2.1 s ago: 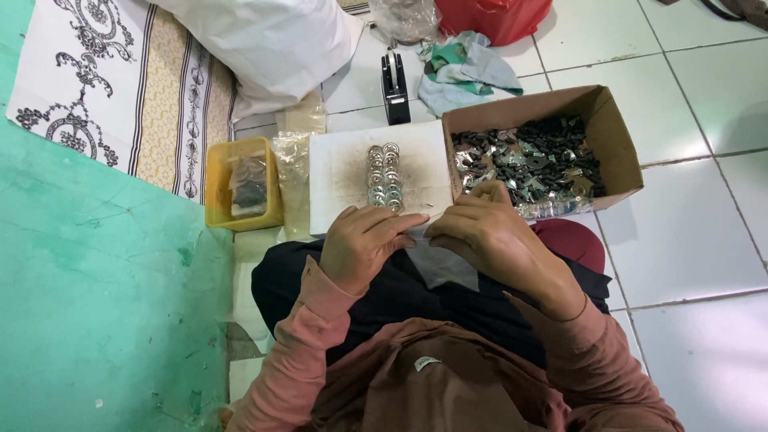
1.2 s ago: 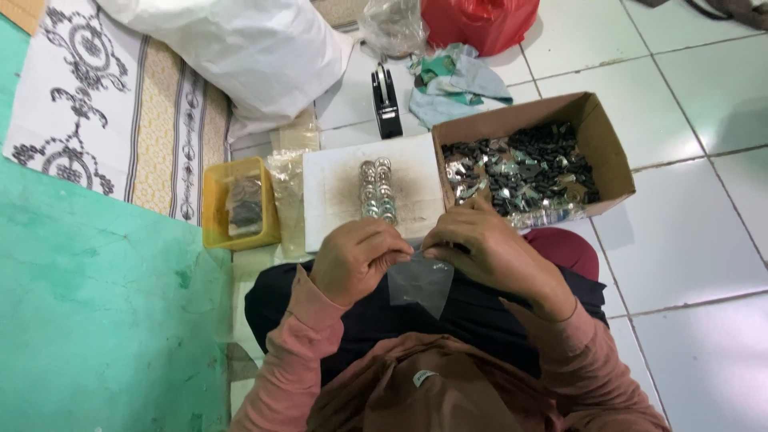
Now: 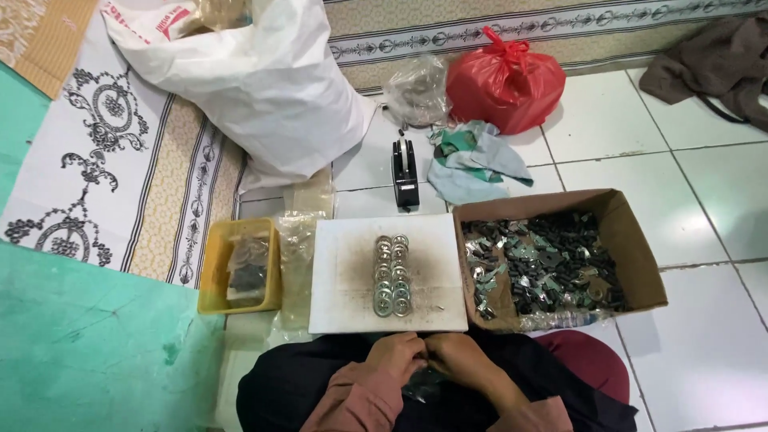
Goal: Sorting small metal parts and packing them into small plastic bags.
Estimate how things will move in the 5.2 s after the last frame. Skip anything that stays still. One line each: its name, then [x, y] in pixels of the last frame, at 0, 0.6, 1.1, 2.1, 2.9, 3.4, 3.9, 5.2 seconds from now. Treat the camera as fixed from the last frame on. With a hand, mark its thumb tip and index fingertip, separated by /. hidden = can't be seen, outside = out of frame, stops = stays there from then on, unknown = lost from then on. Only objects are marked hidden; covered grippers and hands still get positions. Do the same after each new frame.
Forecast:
small clear plastic bag: [424, 382] [422, 376] [422, 376] [422, 387] [429, 414] [425, 404] [437, 372] [435, 382]
left hand: [421, 367]/[420, 361] [419, 364]/[417, 356] [420, 363]/[418, 357] [416, 373]/[419, 364] [434, 381]/[423, 365] [423, 396]/[381, 288] [408, 370]/[402, 334] [420, 380]/[408, 345]
right hand: [428, 366]/[428, 358] [424, 357]/[426, 353] [426, 353]/[427, 351] [428, 370]/[429, 362] [435, 373]/[439, 373] [441, 380]/[445, 376] [471, 349]/[468, 346] [440, 358]/[419, 350]

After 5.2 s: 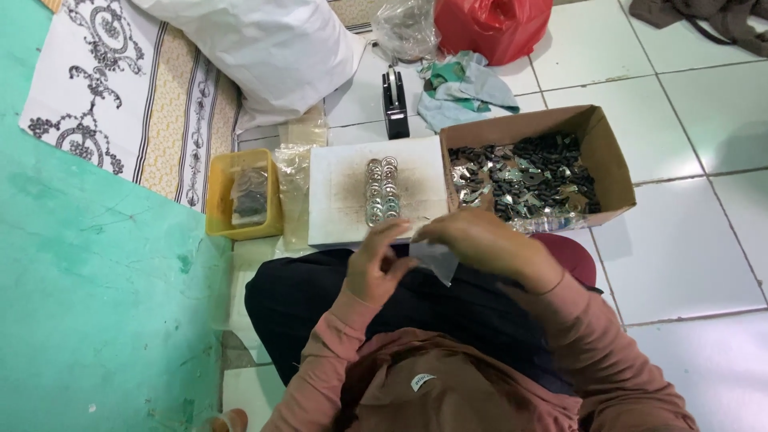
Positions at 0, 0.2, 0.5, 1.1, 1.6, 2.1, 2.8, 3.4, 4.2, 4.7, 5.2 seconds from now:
small clear plastic bag: [432, 256] [428, 272] [416, 263] [409, 255] [361, 225] [345, 193] [350, 192] [330, 186] [343, 185] [353, 192] [343, 184]
round metal washer: [395, 214] [395, 214] [395, 214] [395, 214] [398, 212] [402, 182] [348, 200] [333, 202] [344, 210] hidden hidden
round metal washer: [374, 221] [374, 221] [374, 221] [374, 221] [374, 221] [374, 221] [374, 221] [380, 210] [385, 207] hidden hidden
left hand: [420, 254]/[409, 223] [427, 257]/[424, 226] [407, 251]/[404, 246] [399, 251]/[403, 256] [328, 215]/[333, 213] [331, 175]/[335, 180] [336, 173]/[341, 178] [313, 166]/[322, 172] [330, 164]/[339, 169] [343, 169]/[350, 176] [329, 169]/[334, 176]
right hand: [436, 236]/[418, 235] [421, 252]/[421, 259] [416, 253]/[423, 251] [408, 219]/[405, 210] [399, 226]/[400, 196] [407, 188]/[409, 174] [351, 166]/[349, 160] [380, 220]/[382, 199] [382, 221]/[386, 205] [354, 159]/[346, 148] [395, 185]/[394, 172]

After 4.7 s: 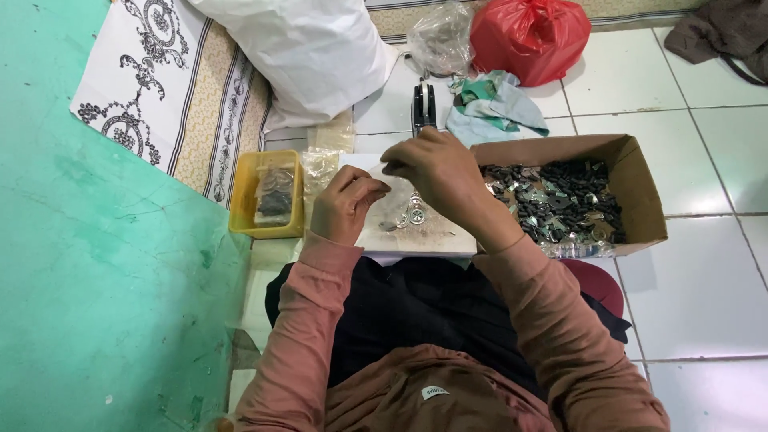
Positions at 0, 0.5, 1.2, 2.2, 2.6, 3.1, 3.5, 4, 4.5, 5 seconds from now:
small clear plastic bag: [389, 204] [380, 194] [384, 193] [367, 201] [370, 196] [388, 187] [389, 189] [386, 193] [386, 192] [387, 182]
round metal washer: [416, 216] [416, 216] [429, 205] hidden hidden hidden hidden hidden hidden hidden
round metal washer: [401, 221] [401, 221] [401, 221] [401, 221] [401, 221] [417, 212] [444, 162] [377, 158] hidden hidden
left hand: [381, 180]/[388, 187] [366, 178]/[372, 186] [369, 175]/[377, 183] [349, 183]/[354, 191] [351, 179]/[356, 186] [379, 165]/[383, 173] [381, 166]/[382, 171] [379, 166]/[375, 171] [374, 168]/[373, 169] [375, 171]/[377, 175]
right hand: [393, 171]/[388, 159] [421, 197]/[421, 184] [429, 210]/[432, 196] [408, 217]/[415, 191] [416, 217]/[421, 200] [417, 221]/[419, 209] [439, 173]/[444, 161] [378, 158]/[381, 159] [387, 169]/[386, 163] [422, 200]/[427, 170]

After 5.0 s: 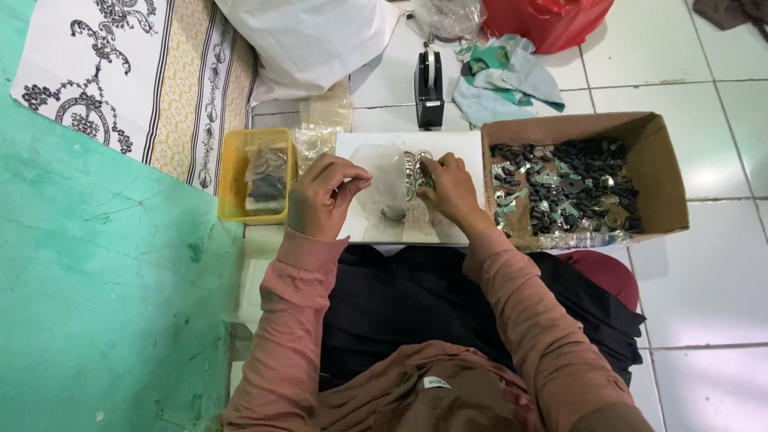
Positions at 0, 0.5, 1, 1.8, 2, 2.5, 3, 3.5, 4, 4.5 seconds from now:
small clear plastic bag: [384, 185] [382, 184] [386, 188] [376, 188] [376, 186] [374, 191] [379, 208] [377, 208] [378, 185] [380, 185]
round metal washer: [425, 185] [426, 184] [414, 150] hidden hidden hidden hidden hidden hidden hidden
round metal washer: hidden hidden hidden [407, 183] [408, 185] [403, 142] [369, 177] hidden hidden hidden
right hand: [419, 192]/[424, 160] [420, 196]/[424, 176] [401, 144]/[407, 132] [406, 199]/[405, 176] [407, 197]/[406, 176] [409, 145]/[412, 130] [372, 175]/[364, 176] [377, 184]/[373, 181] [417, 172]/[415, 156] [403, 192]/[407, 170]

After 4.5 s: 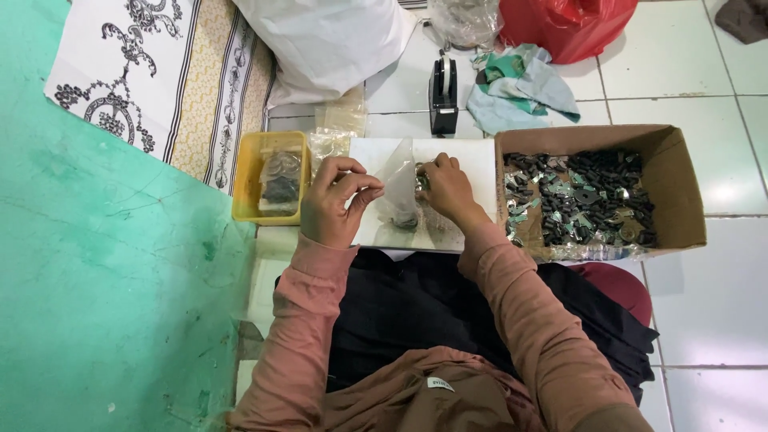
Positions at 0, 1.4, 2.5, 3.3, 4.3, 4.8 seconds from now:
small clear plastic bag: [398, 190] [397, 218] [399, 190] [400, 198] [392, 191] [400, 188]
round metal washer: [422, 181] [394, 184] hidden hidden hidden hidden
left hand: [384, 182]/[383, 185] [404, 207]/[395, 208] [392, 181]/[390, 185] [394, 184]/[388, 185] [398, 183]/[394, 186] [407, 174]/[408, 183]
right hand: [418, 196]/[422, 174] [407, 182]/[390, 165] [428, 190]/[422, 170] [444, 186]/[443, 175] [414, 193]/[406, 177] [436, 202]/[429, 179]

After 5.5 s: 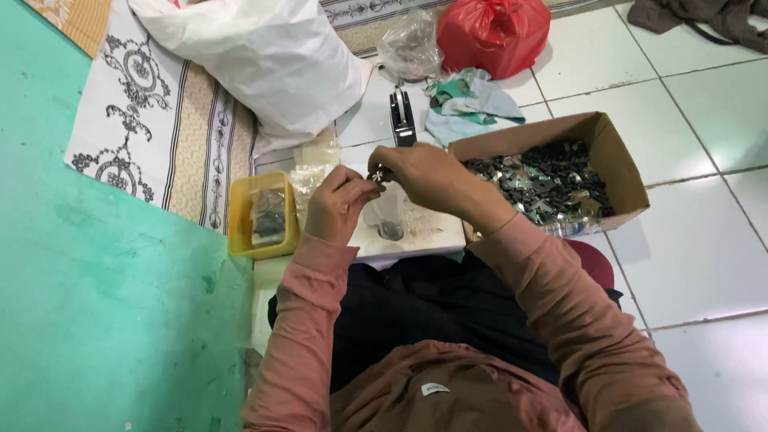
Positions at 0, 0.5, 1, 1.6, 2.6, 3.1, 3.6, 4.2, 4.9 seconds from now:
small clear plastic bag: [386, 210] [393, 208] [395, 188] [400, 194] [402, 210] [404, 201] [396, 206] [376, 208] [409, 223]
left hand: [376, 183]/[381, 189] [346, 202]/[317, 173] [392, 239]/[403, 223] [372, 243]/[393, 235] [400, 234]/[381, 201] [393, 217]/[385, 216] [378, 209]/[372, 208] [366, 220]/[361, 210] [393, 251]/[389, 232]
right hand: [390, 169]/[369, 158] [374, 186]/[378, 180] [392, 152]/[389, 149] [393, 132]/[394, 127] [408, 169]/[415, 164] [415, 161]/[416, 157] [417, 156]/[422, 146] [389, 242]/[399, 224] [419, 235]/[429, 218]

